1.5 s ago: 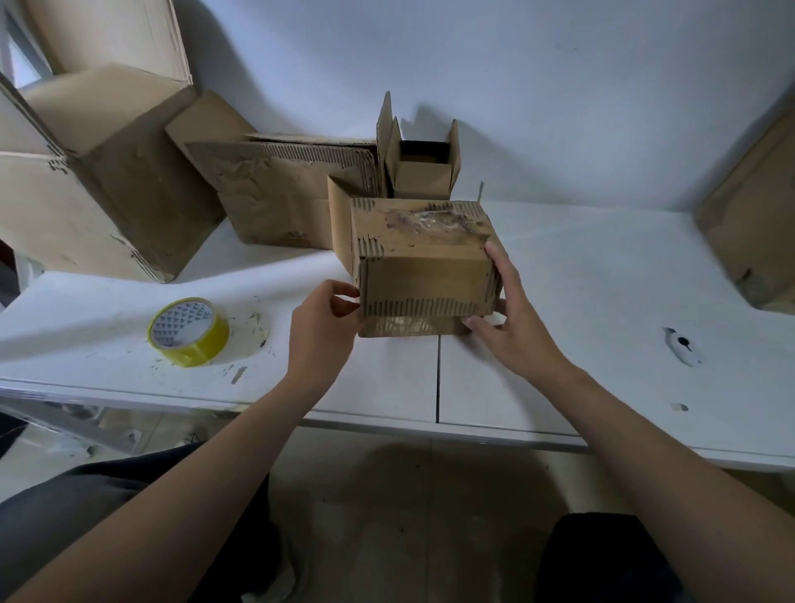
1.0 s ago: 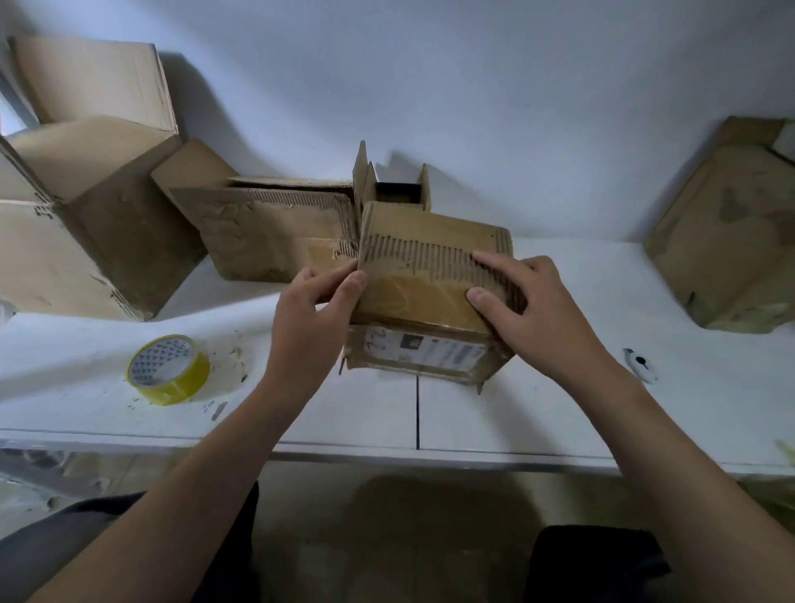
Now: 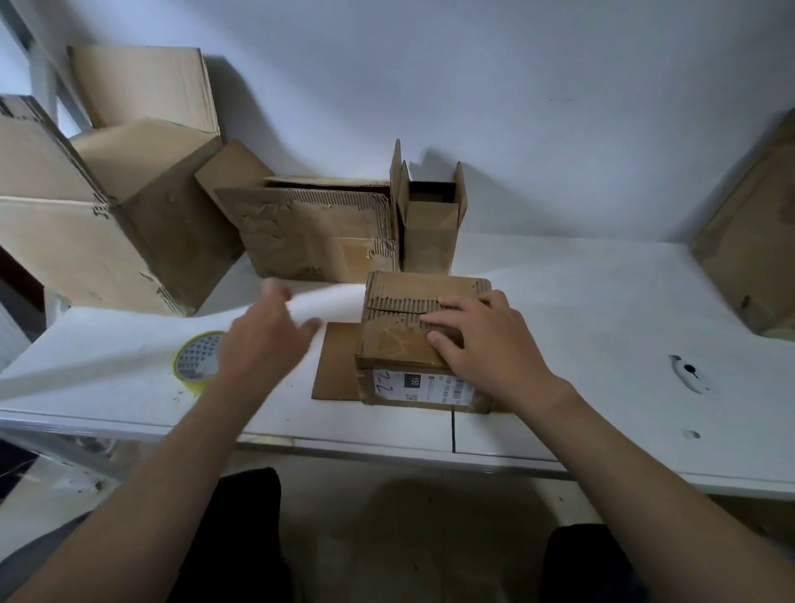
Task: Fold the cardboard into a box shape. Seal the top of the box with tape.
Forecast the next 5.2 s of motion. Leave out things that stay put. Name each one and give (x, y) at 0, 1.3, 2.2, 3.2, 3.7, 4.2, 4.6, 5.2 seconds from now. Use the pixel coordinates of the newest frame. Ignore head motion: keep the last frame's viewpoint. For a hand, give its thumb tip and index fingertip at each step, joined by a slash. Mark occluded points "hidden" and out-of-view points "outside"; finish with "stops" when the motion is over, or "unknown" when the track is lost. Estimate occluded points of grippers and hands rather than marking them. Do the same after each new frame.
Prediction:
yellow tape roll: (199, 361) (435, 264) (451, 279) (430, 295) (439, 293) (441, 294) (436, 295) (443, 295)
left hand: (317, 319)/(297, 304) (402, 269)/(407, 251) (404, 274)/(414, 281) (331, 287)/(341, 299) (298, 300)/(305, 309) (319, 322)/(330, 333) (348, 334)/(355, 354) (381, 315)/(369, 280)
right hand: (429, 331)/(420, 311) (428, 278)/(437, 269) (452, 299)/(451, 244) (462, 295)/(425, 251) (483, 292)/(430, 265) (481, 294)/(429, 270) (472, 293)/(431, 269) (486, 295)/(446, 251)

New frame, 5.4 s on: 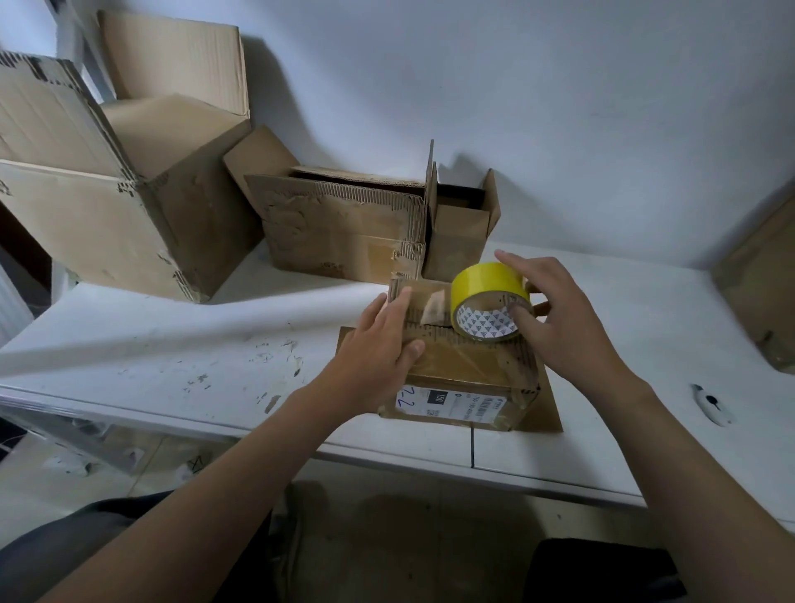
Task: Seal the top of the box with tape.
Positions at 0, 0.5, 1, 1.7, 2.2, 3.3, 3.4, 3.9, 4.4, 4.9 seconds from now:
small cardboard box with white label: (457, 361) (461, 358) (462, 356) (460, 356) (457, 356) (485, 382) (482, 387) (494, 367) (490, 362) (485, 363)
yellow tape roll: (488, 302) (495, 300) (496, 302) (555, 319) (554, 343) (564, 498) (564, 498) (564, 498) (502, 450) (483, 491)
left hand: (417, 337)/(404, 285) (429, 346)/(409, 296) (447, 354)/(406, 303) (446, 359)/(412, 299) (446, 355)/(407, 302) (494, 459)/(536, 420) (490, 444)/(538, 414) (448, 386)/(476, 375) (520, 406)/(476, 384) (499, 436)/(502, 440)
right hand: (515, 305)/(498, 252) (516, 301)/(478, 282) (519, 312)/(492, 266) (573, 321)/(519, 322) (571, 349)/(518, 331) (538, 358)/(515, 347) (525, 373)/(503, 356) (507, 363)/(491, 347) (487, 378)/(487, 340) (482, 396)/(485, 339)

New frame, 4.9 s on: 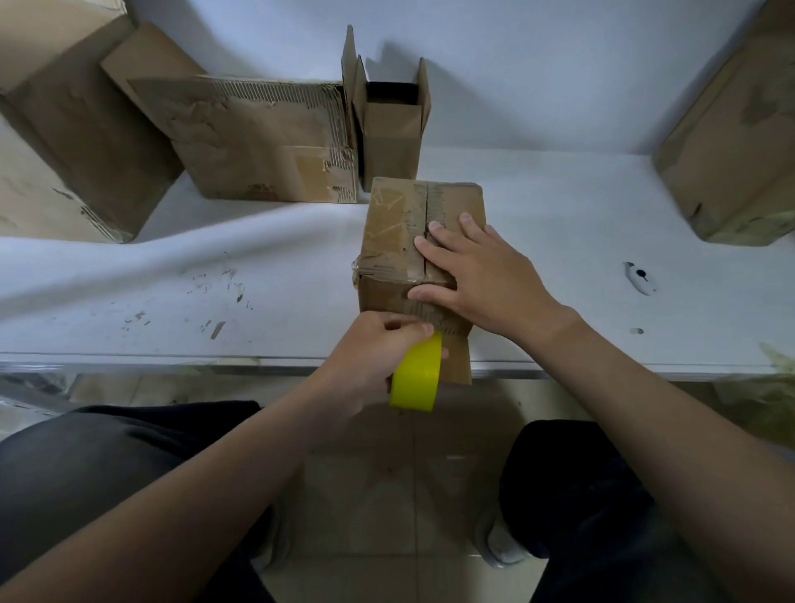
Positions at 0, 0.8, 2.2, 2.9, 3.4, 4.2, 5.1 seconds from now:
small cardboard box with white label: (419, 259) (411, 300) (408, 291) stops
yellow tape roll: (416, 369) (413, 449) (412, 416) (405, 442) (410, 435) (432, 432) (425, 439)
small white box cutter: (640, 277) (640, 277) (640, 277) (640, 277) (640, 277) (603, 281) (500, 301)
left hand: (431, 321)/(435, 325) (418, 390)/(424, 398) (422, 372)/(415, 365) (411, 381)/(418, 388) (409, 375)/(415, 375) (415, 376)/(413, 372) (415, 371)/(418, 383)
right hand: (413, 286)/(418, 235) (400, 347)/(409, 289) (402, 345)/(408, 274) (395, 327)/(408, 271) (491, 263)/(490, 235) (609, 309)/(608, 292) (497, 315)/(501, 292)

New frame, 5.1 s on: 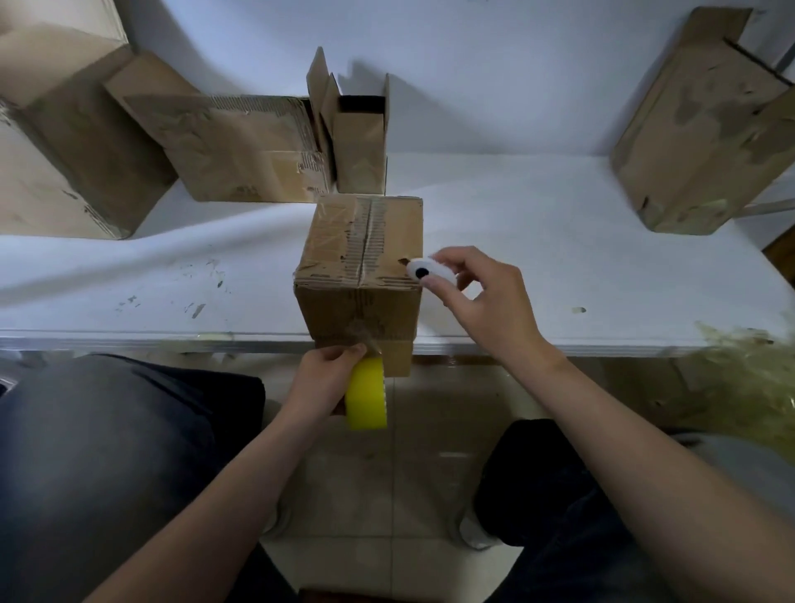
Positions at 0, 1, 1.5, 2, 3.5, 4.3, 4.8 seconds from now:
yellow tape roll: (366, 393) (361, 404) (354, 404) (354, 395) (314, 354) (358, 327) (451, 293)
small white box cutter: (429, 271) (383, 332) (459, 250) (470, 310) stops
left hand: (365, 339)/(366, 349) (356, 358)/(370, 365) (360, 349)/(367, 359) (357, 345)/(362, 350) (284, 324)/(306, 327) (290, 295)/(289, 313) (246, 258)/(252, 272)
right hand: (421, 280)/(427, 262) (392, 331)/(397, 337) (455, 252)/(466, 240) (467, 290)/(469, 287) (285, 397)/(310, 312) (370, 355)/(334, 314) (453, 319)/(424, 296)

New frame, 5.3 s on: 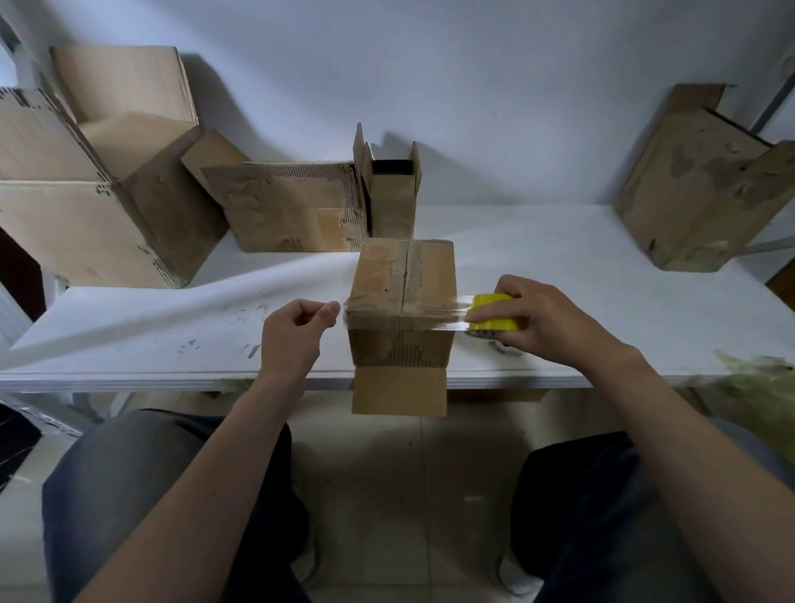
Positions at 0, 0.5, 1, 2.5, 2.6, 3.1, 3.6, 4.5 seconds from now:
small cardboard box with white label: (401, 308) (401, 308) (401, 308) (388, 281) (387, 281) (386, 287) (395, 289) (395, 289)
yellow tape roll: (494, 316) (483, 315) (471, 301) (441, 294) (441, 295) (453, 292) (455, 286) (458, 285)
left hand: (331, 298)/(332, 310) (328, 299)/(328, 308) (340, 287)/(344, 293) (399, 274)/(322, 242) (388, 272)/(313, 244) (339, 270)/(305, 268) (399, 286)/(357, 287) (352, 304)/(346, 309)
right hand: (494, 338)/(472, 322) (479, 337)/(461, 321) (466, 328)/(453, 312) (428, 324)/(427, 282) (430, 325)/(427, 285) (441, 323)/(437, 281) (421, 294)/(436, 272) (436, 306)/(436, 272)

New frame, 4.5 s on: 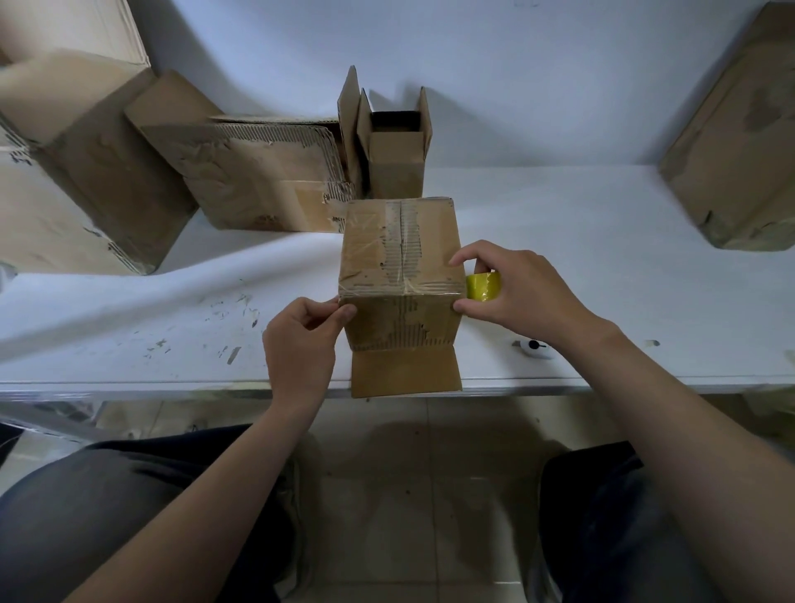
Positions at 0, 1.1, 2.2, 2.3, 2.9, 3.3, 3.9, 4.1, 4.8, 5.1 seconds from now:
small cardboard box with white label: (400, 283) (392, 272) (421, 278) (424, 274) (443, 255) stops
yellow tape roll: (483, 287) (452, 324) (435, 372) (435, 372) (403, 336) (400, 355) (401, 348) (405, 347) (427, 348) (424, 349)
small white box cutter: (534, 347) (534, 347) (534, 347) (534, 347) hidden hidden hidden hidden (506, 322) (415, 285)
left hand: (348, 305)/(340, 311) (417, 309)/(331, 251) (424, 338)/(387, 266) (417, 331)/(389, 256) (390, 299)/(368, 306) (410, 304)/(411, 316) (402, 303)/(398, 310) stops
right hand: (452, 307)/(452, 263) (429, 356)/(433, 302) (448, 298)/(444, 270) (445, 295)/(443, 265) (379, 286)/(390, 252) (384, 286)/(396, 254) (386, 288)/(401, 257) (420, 275)/(423, 257) (503, 328)/(513, 320) (416, 293)/(405, 274)

